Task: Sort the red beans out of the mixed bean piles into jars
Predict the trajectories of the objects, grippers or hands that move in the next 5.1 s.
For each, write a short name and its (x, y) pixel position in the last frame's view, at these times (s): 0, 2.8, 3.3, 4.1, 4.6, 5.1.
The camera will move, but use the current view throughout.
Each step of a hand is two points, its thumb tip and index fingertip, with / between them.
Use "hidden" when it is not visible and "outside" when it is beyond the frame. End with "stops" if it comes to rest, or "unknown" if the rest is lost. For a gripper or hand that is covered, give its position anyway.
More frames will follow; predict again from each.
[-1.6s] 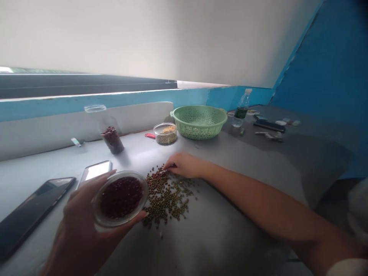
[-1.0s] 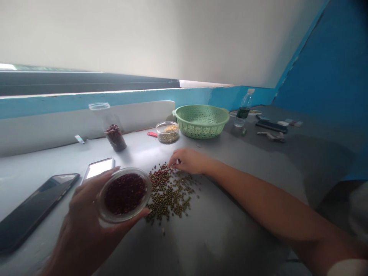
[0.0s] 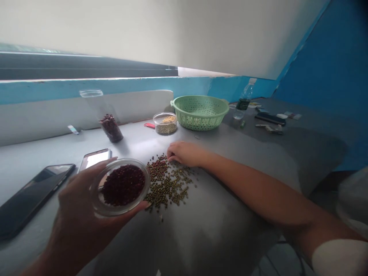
right hand: (169, 159)/(169, 161) (153, 151)/(153, 148) unknown

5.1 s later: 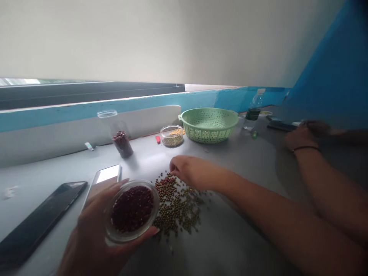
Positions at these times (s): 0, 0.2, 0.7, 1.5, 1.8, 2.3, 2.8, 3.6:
short round clear jar of red beans: (132, 211) (130, 208) (131, 207) (135, 206) (135, 221) (129, 206) stops
left hand: (147, 218)/(125, 184) (148, 216)/(126, 185) (150, 217)/(128, 182) (151, 218)/(125, 182) (151, 224)/(127, 189) (150, 214)/(126, 182) (151, 218)/(126, 183) (156, 222)/(128, 184)
right hand: (172, 174)/(173, 175) (178, 172)/(178, 171) (185, 169)/(180, 170) (158, 169)/(157, 172) (147, 209)/(125, 223) (177, 184)/(175, 185) (177, 187)/(174, 187) (178, 185)/(177, 185)

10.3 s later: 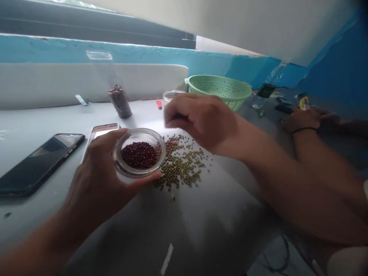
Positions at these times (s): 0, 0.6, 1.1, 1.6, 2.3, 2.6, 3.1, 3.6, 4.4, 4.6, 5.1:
short round clear jar of red beans: (125, 147) (115, 137) (112, 136) (114, 137) (115, 135) (118, 138) (129, 143) stops
right hand: (167, 125)/(168, 133) (163, 130)/(162, 132) (173, 151)/(169, 157) (168, 155)/(170, 157) (165, 157)/(164, 164) (167, 157)/(166, 162) (166, 143)/(163, 148) (157, 141)/(156, 142) (162, 157)/(164, 158) (164, 149)/(165, 149) (169, 156)/(168, 158)

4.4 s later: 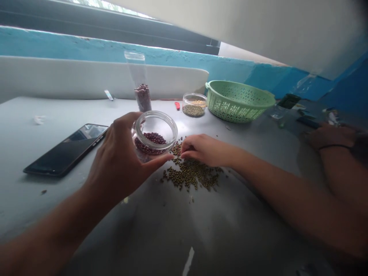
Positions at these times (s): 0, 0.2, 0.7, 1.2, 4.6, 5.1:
short round clear jar of red beans: (155, 136) (155, 135) (156, 136) (157, 138) hidden (158, 148)
right hand: (181, 156)/(183, 157) (184, 148)/(185, 149) (187, 156)/(185, 158) (190, 153)/(187, 155) (195, 143)/(193, 145) (193, 147)/(192, 148)

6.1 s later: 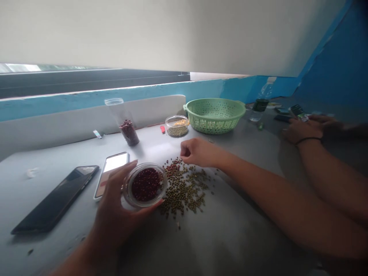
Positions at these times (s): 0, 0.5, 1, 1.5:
right hand: (185, 160)/(184, 160) (178, 162)/(175, 162) (178, 163)/(178, 165) (176, 144)/(177, 148)

